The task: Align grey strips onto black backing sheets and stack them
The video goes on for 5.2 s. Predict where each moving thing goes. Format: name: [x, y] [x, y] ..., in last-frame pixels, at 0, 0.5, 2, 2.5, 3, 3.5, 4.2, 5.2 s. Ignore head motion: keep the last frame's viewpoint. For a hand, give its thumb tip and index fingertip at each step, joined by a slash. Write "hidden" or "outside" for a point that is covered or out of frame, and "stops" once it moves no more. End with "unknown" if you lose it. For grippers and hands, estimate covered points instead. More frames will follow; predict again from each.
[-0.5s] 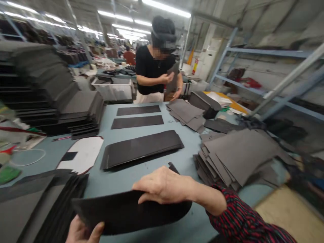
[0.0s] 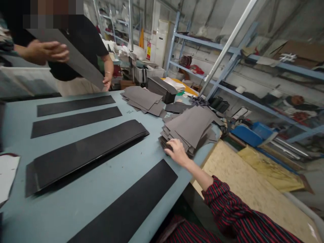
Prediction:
grey strip: [193, 124] [196, 125] [195, 112] [165, 179] [139, 218] [133, 231] [127, 226] [123, 215]
right hand: [167, 151]/[167, 145] [197, 140]/[199, 142] [215, 122]/[208, 119] [185, 150]/[181, 148] [158, 177]/[159, 174] [154, 180]/[155, 176] [146, 171]/[149, 171] [148, 167]/[146, 166]

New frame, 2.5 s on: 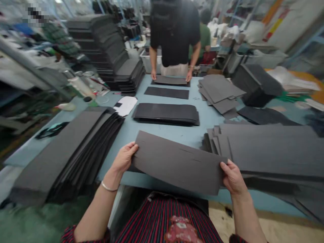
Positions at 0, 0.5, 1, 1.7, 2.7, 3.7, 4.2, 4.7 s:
grey strip: [178, 164] [152, 169] [145, 171] [145, 165] [147, 158] [148, 158] [147, 158] [151, 156]
left hand: [140, 146]/[142, 144] [122, 160]/[124, 162] [112, 169]/[118, 169] [119, 170]/[119, 168] [124, 168]/[122, 167] [124, 169]/[122, 168] [125, 168]/[122, 168] [123, 162]/[124, 165]
right hand: [221, 163]/[218, 159] [179, 161]/[183, 161] [174, 160]/[178, 159] [174, 149]/[177, 151] [178, 149]/[178, 147] stops

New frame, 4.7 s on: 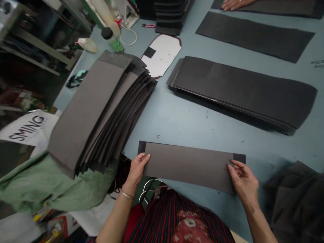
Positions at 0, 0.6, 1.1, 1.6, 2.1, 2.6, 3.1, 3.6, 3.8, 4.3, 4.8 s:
grey strip: [188, 167] [189, 168] [189, 166] [183, 162] [174, 162] [164, 161] [163, 166] [162, 166] [162, 167] [162, 169] [158, 169]
left hand: [150, 156]/[150, 155] [148, 154]/[150, 155] [149, 152]/[150, 155] [144, 144]/[145, 148] [125, 158]/[127, 156] [134, 170]/[140, 169] [136, 169]/[139, 169] [135, 170]/[140, 170] [134, 171]/[139, 171] [136, 172]/[140, 169] [133, 172]/[138, 170]
right hand: [230, 166]/[233, 161] [227, 165]/[233, 161] [227, 166]/[232, 162] [219, 161]/[224, 156] unknown

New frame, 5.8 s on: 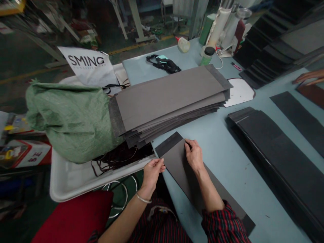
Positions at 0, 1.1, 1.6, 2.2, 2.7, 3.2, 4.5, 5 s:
black backing sheet: [193, 181] [193, 181] [193, 181] [193, 181] [193, 181] [193, 181] [193, 181] [187, 175]
grey strip: [192, 181] [192, 174] [192, 174] [192, 174] [192, 174] [192, 174] [192, 174] [193, 184]
left hand: [164, 158]/[162, 160] [171, 167]/[170, 163] [172, 173]/[172, 169] [183, 195]/[183, 192] [190, 208]/[190, 203] [191, 213]/[191, 208] [224, 229]/[232, 218] [232, 237]/[230, 224]
right hand: [187, 144]/[184, 140] [204, 159]/[203, 153] [206, 165]/[206, 160] [220, 184]/[219, 178] [222, 194]/[221, 189] [222, 207]/[225, 200] outside outside

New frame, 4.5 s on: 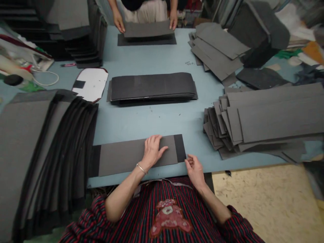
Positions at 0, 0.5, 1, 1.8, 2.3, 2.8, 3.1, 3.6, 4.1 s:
black backing sheet: [138, 155] [139, 158] [150, 144] [145, 134] [140, 137] [140, 137] [142, 137] [147, 134] [141, 145]
grey strip: [138, 155] [139, 158] [150, 144] [145, 134] [140, 137] [140, 137] [142, 137] [147, 134] [140, 141]
left hand: [167, 149]/[164, 140] [170, 146]/[167, 142] [157, 109]/[155, 108] [142, 94]/[143, 95] [135, 92]/[140, 98] [136, 93]/[141, 96] [139, 95]/[144, 98] [162, 133]/[154, 119] [137, 138]/[141, 138]
right hand: [186, 160]/[186, 156] [193, 159]/[192, 164] [175, 115]/[180, 109] [168, 103]/[169, 99] [158, 99]/[154, 99] [157, 98]/[156, 100] [160, 100]/[160, 100] [171, 101]/[175, 103] [163, 125]/[159, 119]

